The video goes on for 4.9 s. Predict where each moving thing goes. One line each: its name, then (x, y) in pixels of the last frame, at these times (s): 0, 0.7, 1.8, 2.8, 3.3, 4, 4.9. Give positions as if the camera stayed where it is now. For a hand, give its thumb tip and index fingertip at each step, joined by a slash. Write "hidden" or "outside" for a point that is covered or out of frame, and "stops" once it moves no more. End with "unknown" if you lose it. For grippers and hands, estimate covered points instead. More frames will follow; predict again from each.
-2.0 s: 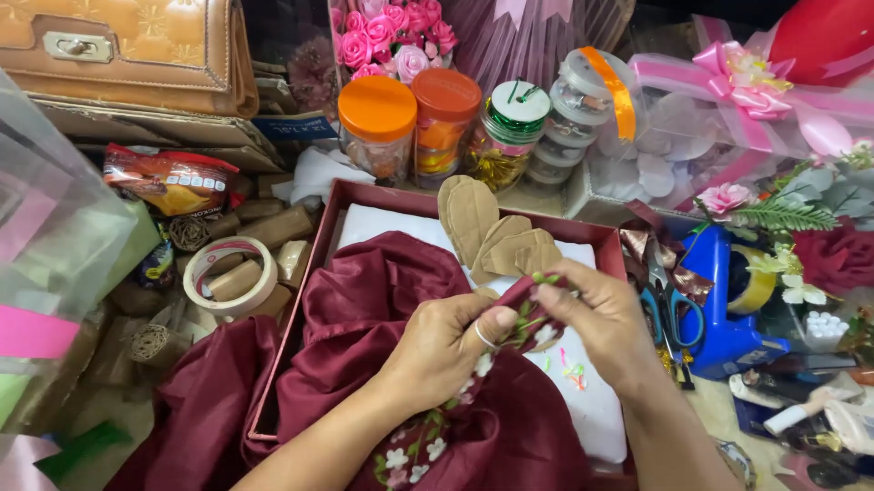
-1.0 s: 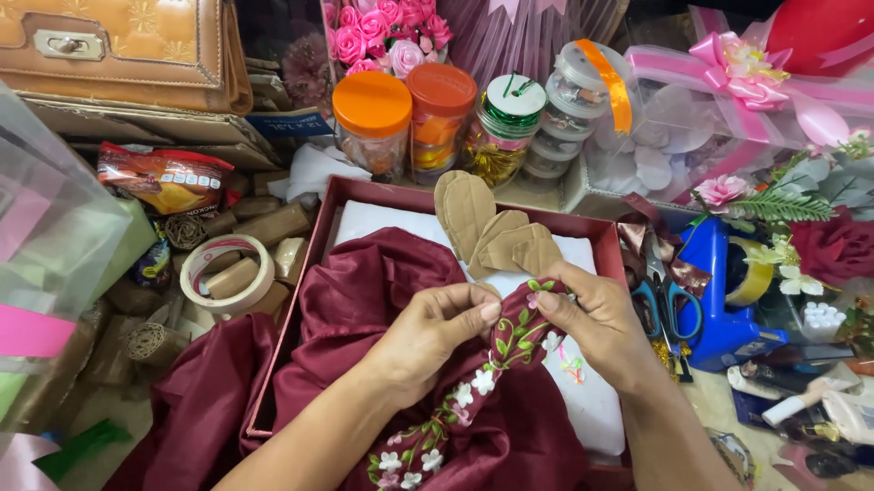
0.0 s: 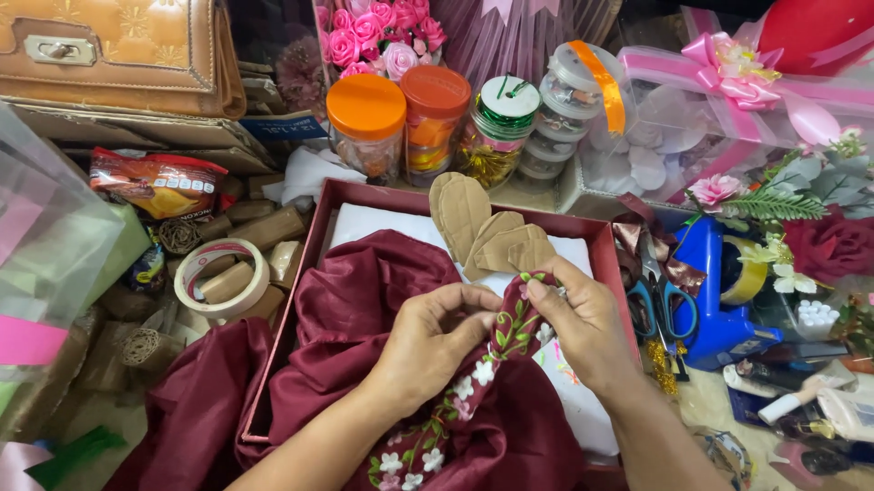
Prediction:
maroon satin cloth with floral embroidery: (478, 371) (452, 355) (453, 342) (457, 349) (461, 360) (467, 366) (465, 366)
left hand: (494, 316)/(500, 308) (482, 293)/(466, 264) (475, 288)/(464, 271) (485, 285)/(468, 262) (476, 304)/(476, 270) (478, 424)/(489, 413) (480, 422)/(481, 436)
right hand: (531, 282)/(512, 280) (535, 265)/(521, 274) (486, 286)/(467, 270) (495, 266)/(485, 247) (515, 276)/(507, 245) (535, 412)/(514, 397) (521, 423)/(515, 429)

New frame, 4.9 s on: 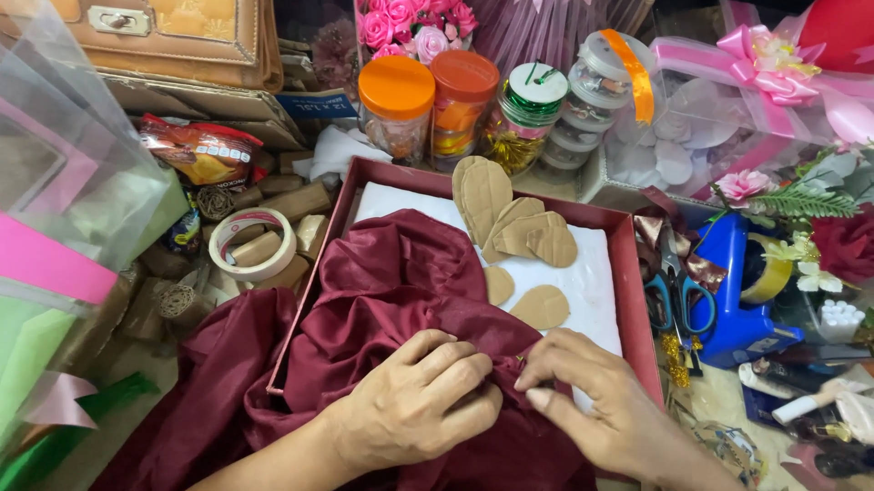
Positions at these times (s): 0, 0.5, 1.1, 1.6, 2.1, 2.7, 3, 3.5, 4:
maroon satin cloth with floral embroidery: (478, 333) (476, 329) (480, 327) (481, 326) (480, 350) (478, 333) (470, 316) (475, 318) (477, 318)
left hand: (490, 382)/(491, 396) (479, 381)/(484, 390) (476, 371)/(481, 382) (481, 370)/(473, 380) (469, 346)/(485, 304) (507, 267)/(496, 225) (485, 249)/(486, 236) (483, 247)/(494, 257) (480, 259)/(488, 245)
right hand: (529, 390)/(523, 396) (520, 379)/(523, 383) (516, 390)/(506, 373) (508, 380)/(505, 366) (521, 342)/(497, 332) (539, 205)/(529, 222) (508, 234)/(499, 213) (509, 247)/(501, 228) (514, 239)/(508, 232)

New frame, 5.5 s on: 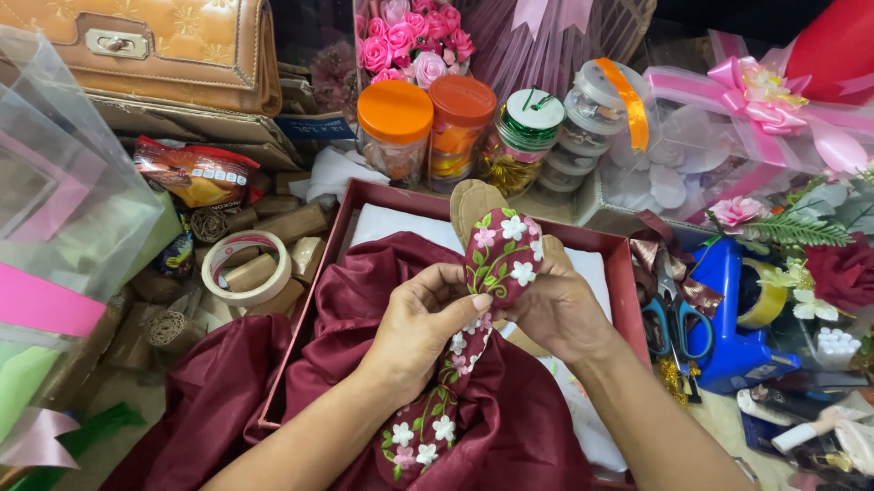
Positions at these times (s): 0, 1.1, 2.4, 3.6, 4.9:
maroon satin cloth with floral embroidery: (467, 344) (471, 356) (467, 348) (473, 320) (488, 303)
left hand: (497, 302)/(487, 281) (502, 312)/(486, 286) (488, 316)/(466, 261) (435, 354)/(424, 284) (498, 307)/(486, 288)
right hand: (507, 291)/(495, 279) (500, 276)/(509, 252) (477, 269)/(455, 273) (484, 268)/(469, 279) (520, 248)/(487, 237)

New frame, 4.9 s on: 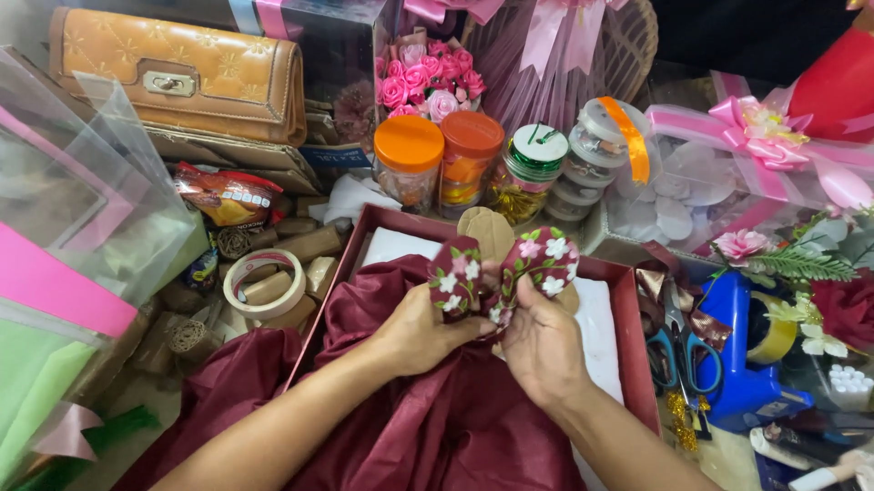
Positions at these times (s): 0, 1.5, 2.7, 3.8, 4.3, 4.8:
maroon satin cloth with floral embroidery: (489, 325) (474, 314) (493, 335) (471, 322) (472, 328) (476, 334)
left hand: (497, 328)/(487, 309) (486, 338)/(482, 328) (500, 367)/(513, 354) (446, 261)/(397, 208) (474, 295)/(471, 288) (470, 311)/(479, 294)
right hand: (521, 272)/(490, 261) (493, 290)/(500, 292) (494, 300)/(497, 306) (519, 269)/(513, 255) (492, 288)/(489, 270) (496, 288)/(492, 266)

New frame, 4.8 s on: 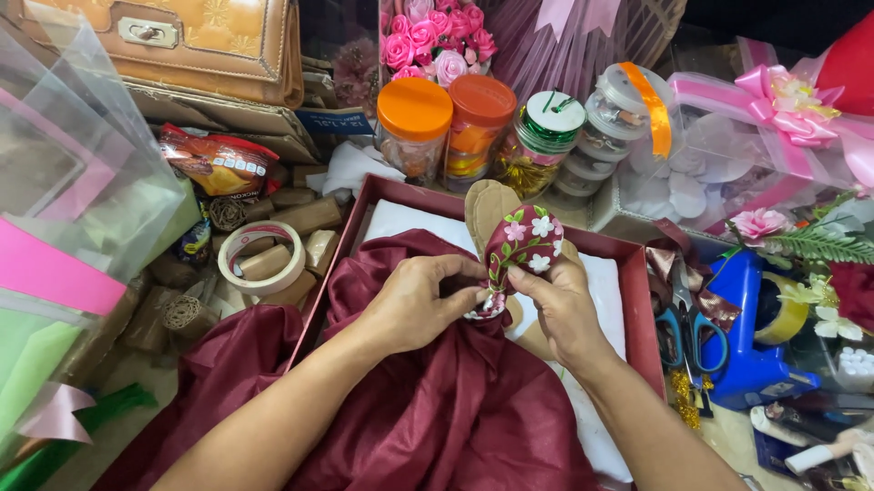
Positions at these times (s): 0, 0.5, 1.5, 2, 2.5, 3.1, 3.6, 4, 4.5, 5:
maroon satin cloth with floral embroidery: (485, 314) (492, 321) (495, 328) (494, 314) (492, 314) (492, 315) (492, 320) (489, 323) (497, 313) (497, 320)
left hand: (480, 291)/(490, 272) (484, 297)/(490, 293) (494, 294)/(493, 300) (488, 286)/(496, 279) (495, 280)/(496, 271) (487, 282)/(493, 269) (490, 285)/(493, 274) (486, 290)/(491, 292) (493, 282)/(498, 273) (495, 305)/(495, 282)
right hand: (507, 267)/(502, 244) (527, 270)/(524, 243) (529, 294)/(523, 251) (525, 274)/(521, 243) (513, 274)/(518, 245) (517, 275)/(516, 247) (524, 278)/(520, 240) (513, 284)/(507, 250) (513, 266)/(518, 238) (507, 269)/(506, 247)

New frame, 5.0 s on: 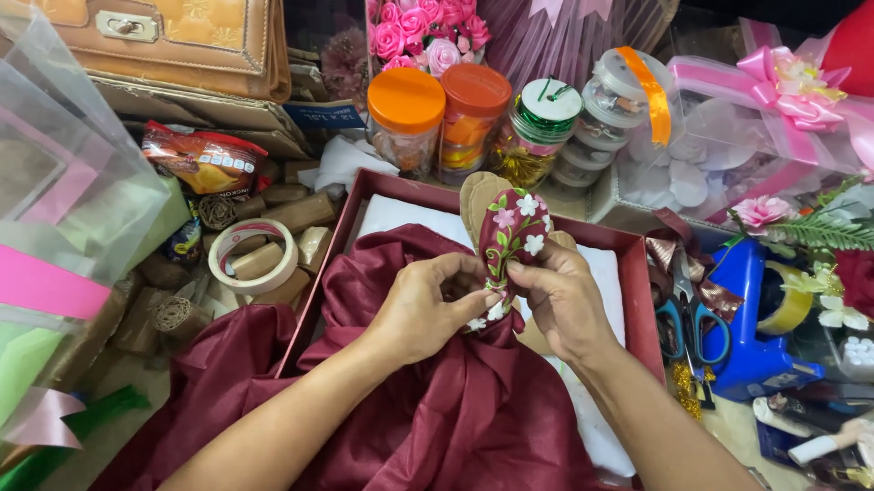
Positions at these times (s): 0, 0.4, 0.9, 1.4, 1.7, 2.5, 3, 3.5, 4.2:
left hand: (489, 301)/(489, 277) (493, 290)/(502, 283) (470, 286)/(477, 285) (477, 291)/(482, 289) (475, 295)/(481, 292) (480, 290)/(480, 285) (479, 291)/(485, 286) (481, 284)/(480, 279) (494, 282)/(495, 271)
right hand: (502, 264)/(500, 241) (505, 259)/(506, 241) (499, 272)/(504, 259) (498, 274)/(502, 264) (498, 276)/(499, 264) (502, 274)/(503, 260) (500, 268)/(505, 265) (497, 267)/(503, 265) (517, 261)/(513, 236)

